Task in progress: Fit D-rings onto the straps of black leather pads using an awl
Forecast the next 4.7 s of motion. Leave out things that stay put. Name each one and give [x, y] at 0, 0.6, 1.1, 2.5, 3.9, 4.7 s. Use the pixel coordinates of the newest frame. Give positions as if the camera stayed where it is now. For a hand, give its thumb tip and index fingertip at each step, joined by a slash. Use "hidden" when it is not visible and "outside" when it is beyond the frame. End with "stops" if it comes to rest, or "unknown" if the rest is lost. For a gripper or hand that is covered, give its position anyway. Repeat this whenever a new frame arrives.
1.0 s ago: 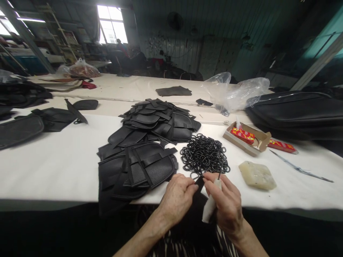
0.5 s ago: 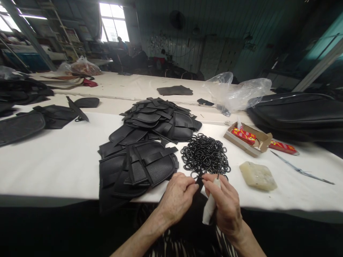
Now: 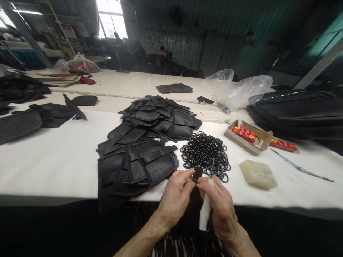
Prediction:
white-handled awl: [207, 203] [214, 194] [221, 187] [203, 221] [202, 218] [196, 232]
black leather pad with strap: [192, 211] [195, 210] [199, 205] [189, 196] [188, 193] [188, 190]
black D-ring: [195, 178] [197, 179] [194, 175] hidden hidden [188, 211]
left hand: [192, 181]/[197, 172] [193, 180]/[197, 179] [190, 184]/[192, 184] [192, 193]/[197, 203] [190, 193]/[196, 200] unknown
right hand: [202, 188]/[196, 188] [203, 181]/[205, 179] [205, 174]/[211, 175] [195, 203]/[195, 207] [196, 201]/[197, 207] [195, 214]/[189, 209]

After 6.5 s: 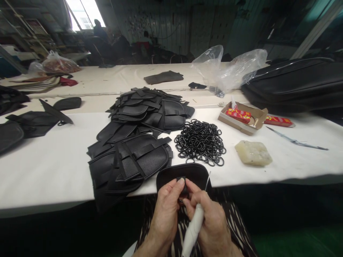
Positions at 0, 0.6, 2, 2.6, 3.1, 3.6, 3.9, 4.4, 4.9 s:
white-handled awl: [196, 220] [197, 223] [217, 222] [298, 202] [303, 181] [289, 169] [299, 174] [265, 194] [240, 189]
black D-ring: [183, 198] [183, 198] [184, 199] [183, 192] [187, 187] [188, 188] [189, 189] [191, 194] [191, 194]
left hand: [185, 179]/[187, 190] [186, 180]/[186, 186] [189, 181]/[191, 186] [190, 175]/[191, 178] [193, 173]/[194, 175] unknown
right hand: [188, 201]/[188, 209] [191, 203]/[188, 208] [198, 209]/[205, 208] [269, 174]/[263, 180] [275, 159]/[278, 171] [267, 153]/[269, 163] [274, 155]/[276, 166] [240, 178]/[242, 190] [219, 175]/[220, 186]

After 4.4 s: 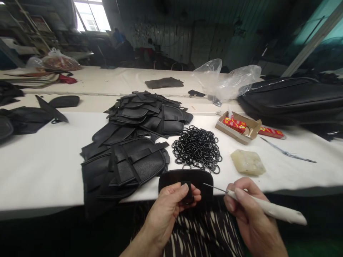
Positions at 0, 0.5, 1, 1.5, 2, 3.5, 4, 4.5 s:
white-handled awl: [260, 205] [237, 199] [231, 199] [233, 198] [252, 201] [220, 229] hidden hidden
black leather pad with strap: [186, 185] [186, 185] [186, 185] [186, 185] [187, 184] [188, 185] [108, 102] [18, 114]
black D-ring: [188, 202] [188, 202] [187, 202] [186, 203] [184, 201] [187, 206] [108, 113] hidden
left hand: [191, 184]/[197, 190] [190, 186]/[197, 191] [190, 185]/[198, 191] [189, 183]/[196, 194] [188, 181]/[193, 191] [191, 185]/[196, 195] [101, 105]/[112, 99] [162, 145]/[163, 146]
right hand: [237, 188]/[238, 200] [216, 183]/[217, 195] [211, 185]/[212, 195] [214, 189]/[217, 196] [234, 191]/[237, 199] [202, 210]/[194, 201] unknown

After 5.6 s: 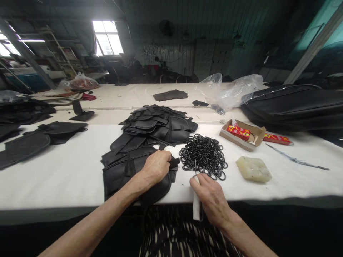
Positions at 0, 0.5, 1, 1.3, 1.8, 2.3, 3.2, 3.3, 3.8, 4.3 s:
white-handled awl: [196, 196] [204, 189] [203, 187] [202, 185] [205, 188] [204, 183] [195, 197] [196, 198] [200, 193] [198, 197]
black leather pad with strap: [153, 181] [175, 202] [185, 208] [182, 212] [184, 213] [183, 210] [175, 210] [176, 209] [179, 210] [179, 210]
black D-ring: [195, 176] [195, 179] [195, 179] [194, 178] [195, 177] [194, 170] [188, 175] [188, 174] [189, 172] [187, 175]
left hand: [167, 164]/[169, 166] [184, 176]/[181, 178] [188, 181]/[185, 184] [185, 183]/[182, 187] [185, 184]/[184, 188] [185, 183]/[188, 187] stops
right hand: [198, 183]/[193, 189] [201, 181]/[197, 182] [201, 181]/[198, 182] [202, 180]/[197, 181] [204, 180]/[202, 184] [202, 175]/[198, 176] [193, 181]/[188, 184] [194, 180]/[190, 184] [197, 178]/[192, 181] [196, 181]/[190, 183]

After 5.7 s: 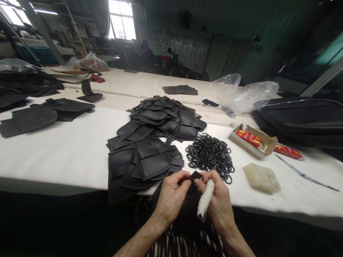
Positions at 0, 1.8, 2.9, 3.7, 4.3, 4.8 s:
white-handled awl: [206, 197] [199, 218] [212, 215] [211, 221] [214, 228] [209, 219]
black leather pad with strap: [188, 207] [199, 181] [189, 184] [198, 185] [199, 190] [199, 195]
black D-ring: [195, 180] hidden hidden [201, 197] [203, 200] hidden
left hand: [190, 180]/[194, 179] [194, 185]/[192, 182] [189, 182]/[193, 185] [202, 187]/[203, 189] [201, 189]/[205, 197] [195, 197]/[196, 198]
right hand: [198, 180]/[205, 187] [204, 194]/[193, 196] [210, 202]/[205, 200] [209, 203]/[206, 212] [210, 207]/[208, 213] [205, 203]/[207, 212]

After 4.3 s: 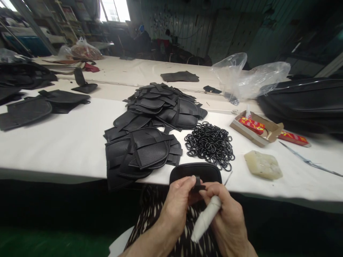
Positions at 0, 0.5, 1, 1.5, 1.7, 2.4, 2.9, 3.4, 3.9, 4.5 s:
white-handled awl: [209, 213] [204, 204] [205, 207] [204, 206] [203, 206] [210, 206] [208, 206] [232, 220] [272, 227] [245, 206]
black D-ring: [199, 188] hidden hidden hidden hidden [199, 193] stops
left hand: [198, 177]/[201, 185] [191, 184]/[193, 185] [201, 185]/[203, 197] [200, 185]/[201, 199] [199, 183]/[199, 196] [197, 178]/[199, 180] [197, 178]/[200, 181] stops
right hand: [206, 194]/[203, 199] [202, 190]/[203, 198] [203, 191]/[203, 197] [203, 190]/[203, 198] [202, 191]/[202, 198] [211, 196]/[202, 197] [211, 200]/[201, 201] [214, 203]/[216, 191] [251, 212]/[258, 193] [225, 191]/[217, 186]

